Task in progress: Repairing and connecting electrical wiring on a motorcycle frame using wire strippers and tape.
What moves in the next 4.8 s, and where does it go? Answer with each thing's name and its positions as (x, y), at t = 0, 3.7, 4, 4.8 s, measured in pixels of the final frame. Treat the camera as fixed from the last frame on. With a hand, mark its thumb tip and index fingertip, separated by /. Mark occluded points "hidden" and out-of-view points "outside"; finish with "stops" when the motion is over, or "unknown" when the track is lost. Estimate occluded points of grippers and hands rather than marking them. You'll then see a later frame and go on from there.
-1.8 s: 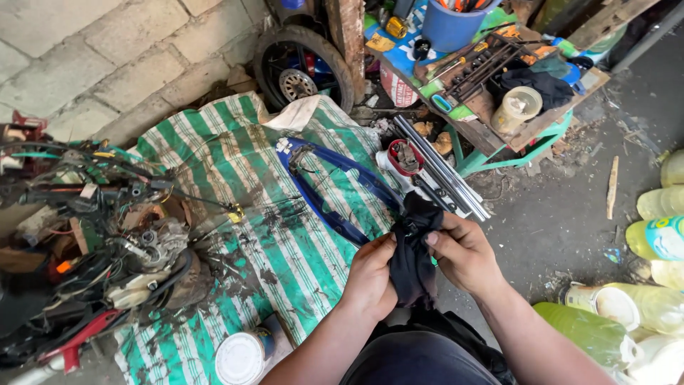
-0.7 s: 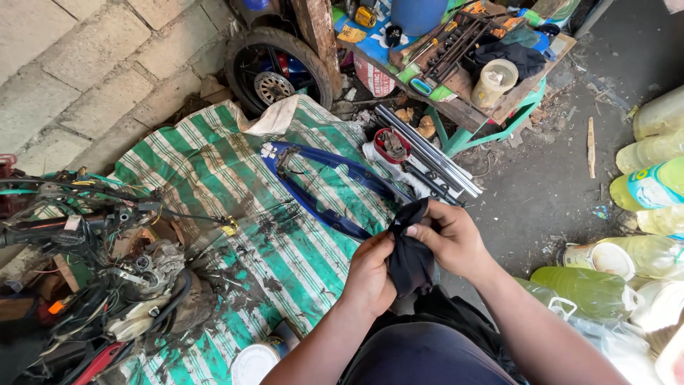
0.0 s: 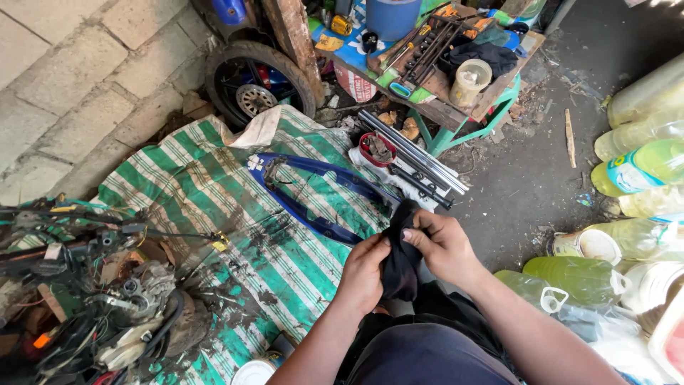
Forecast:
orange-handled wire stripper: hidden (365, 186) (369, 207) (251, 329)
left hand: (389, 242)/(396, 238) outside/(279, 14) (178, 129)/(176, 138) unknown
right hand: (402, 231)/(413, 242) (382, 203)/(375, 198) (382, 228)/(375, 223) (287, 326)/(273, 328)

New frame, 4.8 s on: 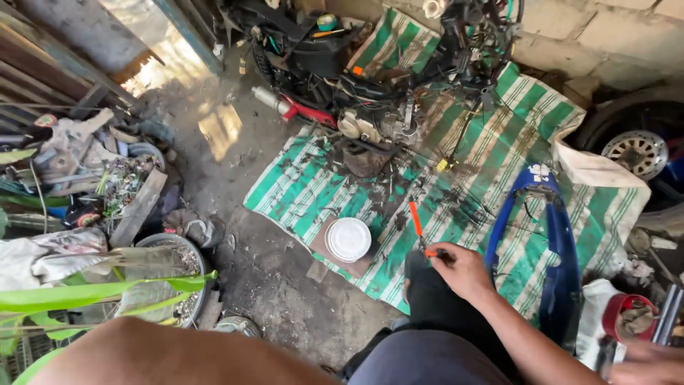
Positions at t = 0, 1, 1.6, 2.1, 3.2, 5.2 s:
orange-handled wire stripper: (421, 233) (419, 227) (412, 214) (407, 219) (410, 225) (388, 206)
right hand: (435, 265)/(429, 253) (440, 243)/(429, 235) (415, 225)/(412, 232) (405, 225)/(414, 232) (404, 235)/(408, 244) (385, 222)/(383, 210)

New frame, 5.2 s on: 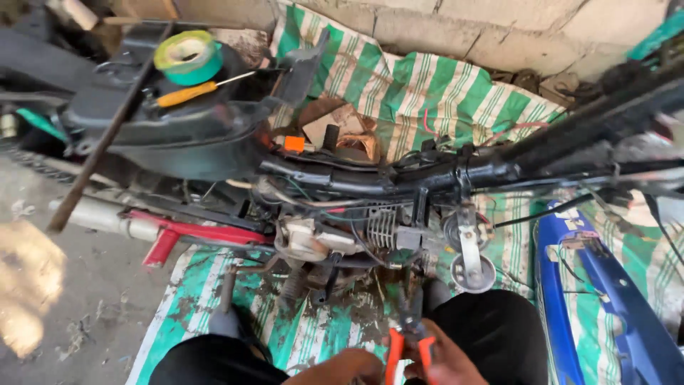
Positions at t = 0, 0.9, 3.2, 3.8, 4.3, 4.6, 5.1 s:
orange-handled wire stripper: (409, 329) (484, 355) hidden hidden hidden hidden (533, 289)
thin red wire with black connector: (427, 126) hidden (458, 147) (470, 163) (470, 161) (454, 135) (451, 112)
right hand: (418, 363)/(404, 337) outside/(463, 356) unknown

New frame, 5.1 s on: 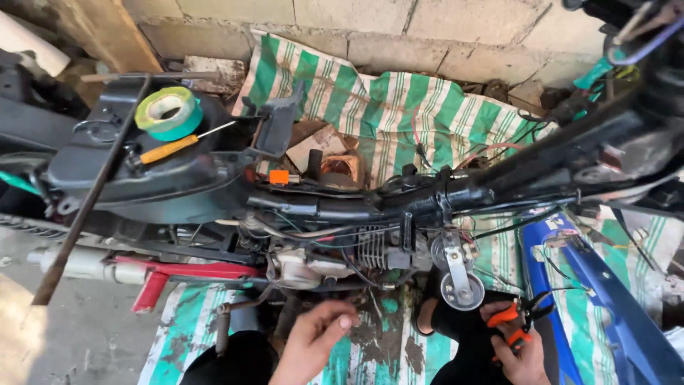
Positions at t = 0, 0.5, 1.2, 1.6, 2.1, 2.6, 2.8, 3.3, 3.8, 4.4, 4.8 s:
orange-handled wire stripper: (518, 318) (524, 328) (528, 328) (526, 332) (526, 342) (528, 340) (531, 338) (529, 332) (520, 319) (448, 221) (443, 215)
thin red wire with black connector: (419, 144) (419, 144) (420, 144) (422, 141) (419, 152) (422, 150) (416, 150) (414, 172) (420, 180) stops
left hand: (345, 315)/(352, 306) (397, 186)/(387, 172) (421, 161)/(422, 148) (410, 164)/(426, 142) (428, 159)/(425, 159) (424, 160)/(424, 152) (423, 166)/(427, 149) (412, 176)/(422, 169) (422, 184)/(429, 174) (423, 199)/(427, 194) (425, 199)/(430, 187)
right hand: (497, 343)/(489, 316) (506, 352)/(498, 322) (507, 356)/(496, 333) (505, 358)/(496, 329) (504, 373)/(496, 350) (505, 371)/(496, 347) (511, 367)/(503, 332) (510, 359)/(503, 324) (497, 348)/(504, 304) (449, 258)/(485, 218) (444, 250)/(480, 214)

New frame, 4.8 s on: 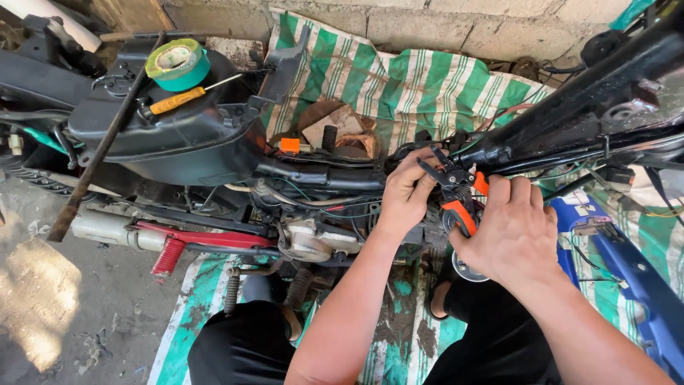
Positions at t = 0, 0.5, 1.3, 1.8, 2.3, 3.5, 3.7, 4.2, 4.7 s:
right hand: (458, 226)/(498, 189) (460, 225)/(494, 189) (464, 229)/(490, 200) (460, 231)/(489, 198) (473, 222)/(496, 184) (475, 225)/(498, 185) (475, 224)/(500, 188) stops

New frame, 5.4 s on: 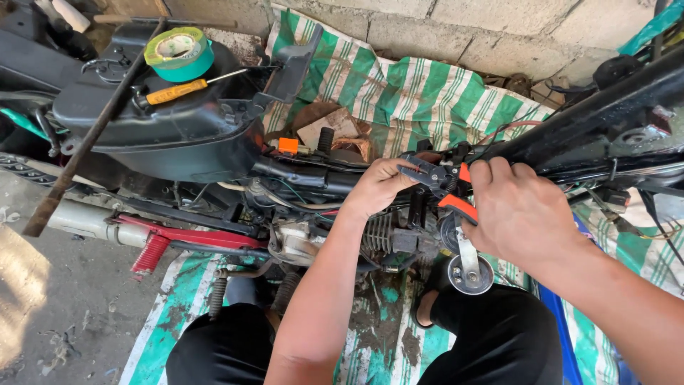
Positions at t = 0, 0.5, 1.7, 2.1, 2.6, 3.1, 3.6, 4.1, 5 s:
orange-handled wire stripper: (447, 186) (452, 189) (455, 179) (463, 188) (470, 190) (469, 192) (455, 194) (467, 253) (467, 275)
thin red wire with black connector: (414, 169) (417, 177) (430, 167) (439, 170) (448, 172) (450, 174) (439, 165) (446, 161) hidden
left hand: (420, 179)/(430, 173) (423, 193)/(437, 174) (433, 181)/(440, 159) (448, 185)/(444, 173) (462, 195)/(443, 182) (462, 198)/(432, 186) (455, 175)/(426, 177) (453, 171)/(433, 165) (446, 257)/(440, 253)
right hand: (472, 217)/(490, 179) (490, 219)/(495, 173) (466, 215)/(492, 184) (462, 221)/(493, 198) (469, 227)/(492, 200) (467, 224)/(491, 203) (450, 228)/(483, 204) (464, 294)/(495, 258) (461, 296)/(510, 255)

